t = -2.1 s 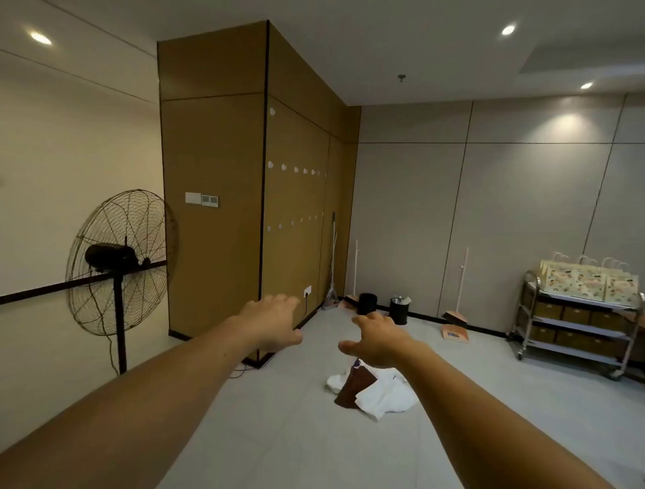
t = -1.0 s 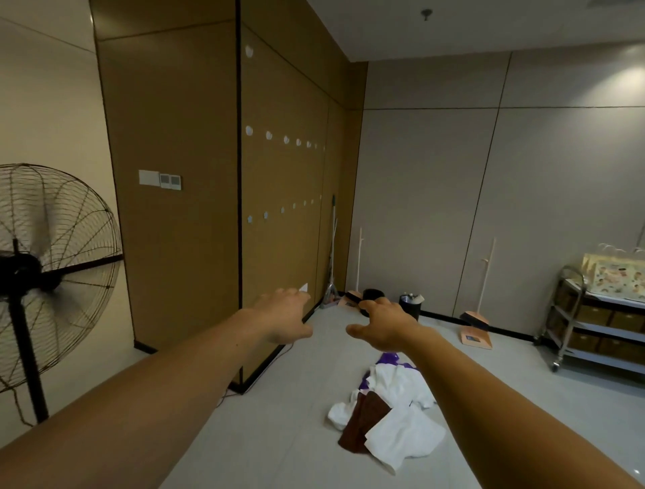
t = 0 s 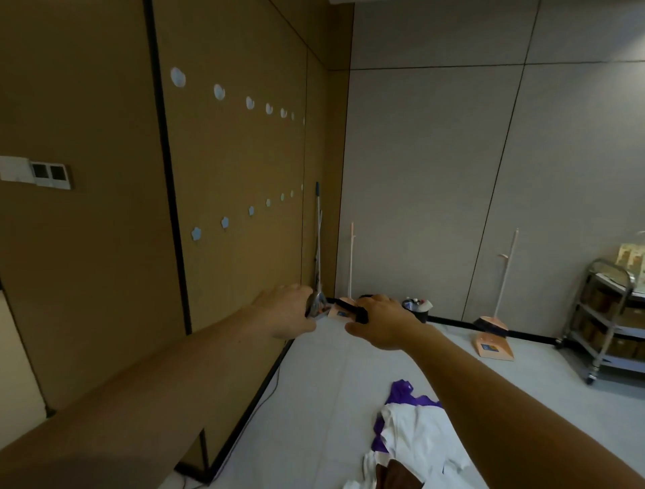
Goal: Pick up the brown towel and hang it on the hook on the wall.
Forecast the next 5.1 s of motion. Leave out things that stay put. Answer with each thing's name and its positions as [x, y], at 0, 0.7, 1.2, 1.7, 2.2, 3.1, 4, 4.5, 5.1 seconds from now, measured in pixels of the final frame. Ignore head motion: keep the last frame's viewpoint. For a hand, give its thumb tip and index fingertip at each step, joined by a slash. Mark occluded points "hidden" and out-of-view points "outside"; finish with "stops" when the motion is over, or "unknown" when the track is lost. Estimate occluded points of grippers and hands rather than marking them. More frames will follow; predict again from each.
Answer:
brown towel: [399, 477] [399, 477] [399, 477] [399, 477] [399, 477] [415, 347] [401, 253] [383, 241] [340, 251]
left hand: [315, 322]/[307, 313] [341, 297]/[343, 283] [382, 342]/[384, 338] [386, 404]/[385, 404] [385, 451]/[385, 450] [421, 325]/[426, 326] [413, 222]/[415, 227] [390, 226]/[387, 227] [341, 222]/[339, 227]
right hand: [345, 327]/[356, 306] [354, 304]/[368, 297] [392, 349]/[405, 352] [398, 413]/[400, 419] [398, 461]/[402, 461] [417, 352]/[423, 354] [406, 233]/[411, 233] [391, 199]/[395, 205] [354, 218]/[352, 227]

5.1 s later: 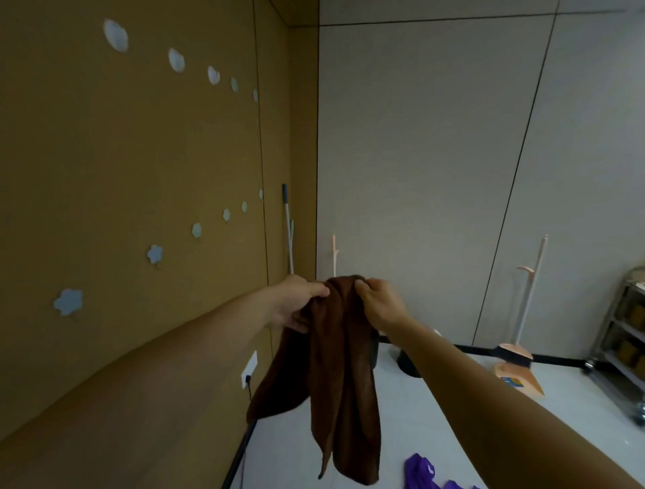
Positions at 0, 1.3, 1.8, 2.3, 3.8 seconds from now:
brown towel: [335, 373] [323, 350] [328, 358] [328, 353] [250, 357]
left hand: [330, 292]/[326, 299] [226, 273]/[233, 271] [222, 296]/[227, 282] [218, 300]/[224, 283] [81, 236]/[105, 220]
right hand: [357, 281]/[354, 301] [394, 291]/[394, 284] [384, 284]/[387, 281] [390, 292]/[388, 279] [281, 249]/[285, 235]

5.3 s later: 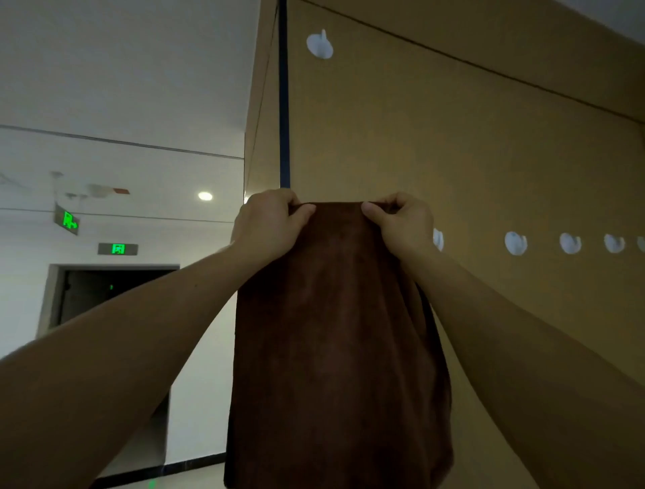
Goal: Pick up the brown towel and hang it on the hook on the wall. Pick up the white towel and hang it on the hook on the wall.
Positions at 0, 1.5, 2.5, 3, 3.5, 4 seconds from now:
brown towel: [338, 348] [346, 374] [377, 392] [338, 393] stops
left hand: [314, 201]/[301, 212] [320, 259]/[320, 252] [362, 337]/[324, 290] outside/[453, 485] unknown
right hand: [362, 202]/[371, 209] [342, 269]/[345, 263] [363, 337]/[374, 318] outside unknown

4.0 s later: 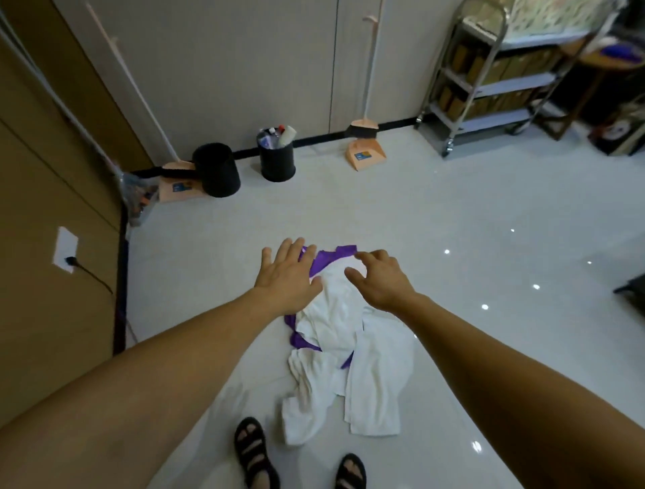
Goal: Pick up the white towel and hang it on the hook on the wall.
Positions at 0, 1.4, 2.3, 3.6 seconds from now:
white towel: [379, 373] [377, 362] [281, 196] hidden
left hand: [320, 274]/[311, 242] [336, 331]/[335, 317] [254, 147]/[263, 154] outside
right hand: [348, 269]/[357, 253] [366, 333]/[365, 336] [279, 149]/[292, 151] unknown

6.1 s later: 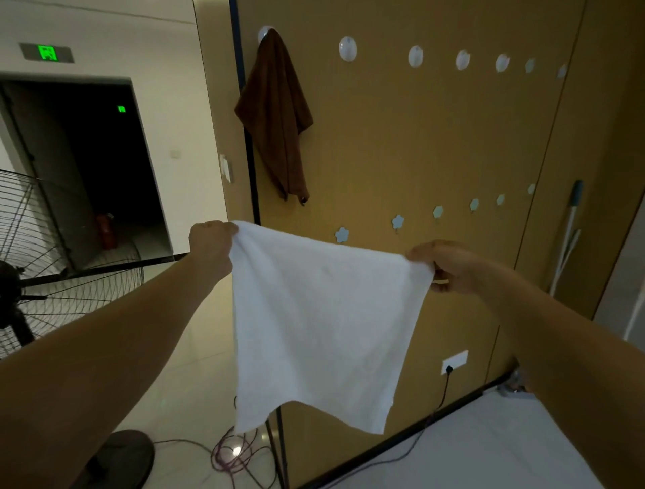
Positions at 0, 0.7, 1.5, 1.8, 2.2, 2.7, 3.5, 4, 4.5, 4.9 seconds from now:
white towel: [321, 323] [301, 293] [267, 313] [291, 303] [299, 285] [299, 297] [301, 306] [301, 308] [297, 247] [297, 247]
left hand: [236, 228]/[235, 223] [230, 230]/[227, 229] [243, 240]/[246, 239] [278, 257]/[267, 266] [274, 251]/[274, 260] [281, 273]/[276, 286] [300, 281]/[289, 271] [296, 290]/[287, 280] [253, 186]/[256, 181] [247, 51]/[243, 53]
right hand: [404, 259]/[408, 262] [388, 229]/[379, 223] [305, 264]/[316, 257] [318, 246]/[324, 248] [307, 247]/[314, 250] [299, 259]/[303, 265] [299, 283]/[296, 274] [307, 294]/[307, 287] [313, 200]/[308, 195] [309, 68]/[310, 61]

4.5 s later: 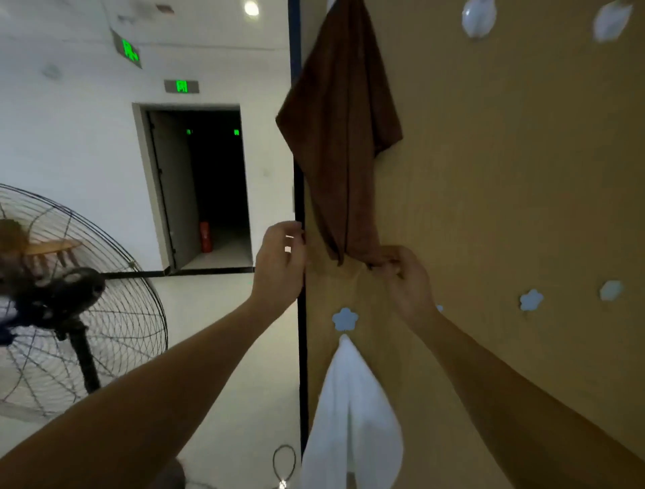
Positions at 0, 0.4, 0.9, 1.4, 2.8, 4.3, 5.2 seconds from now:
brown towel: [343, 131] [343, 131] [344, 136] [366, 221] [439, 393] [430, 402] [433, 408]
left hand: [295, 238]/[301, 229] [299, 27]/[297, 36] [335, 28]/[328, 39] [376, 116]/[367, 118] [418, 325]/[409, 332] [425, 402]/[420, 390] outside
right hand: [387, 263]/[380, 254] [402, 49]/[407, 41] [363, 11]/[361, 25] [393, 104]/[394, 112] [442, 331]/[451, 326] [439, 383]/[440, 381] outside

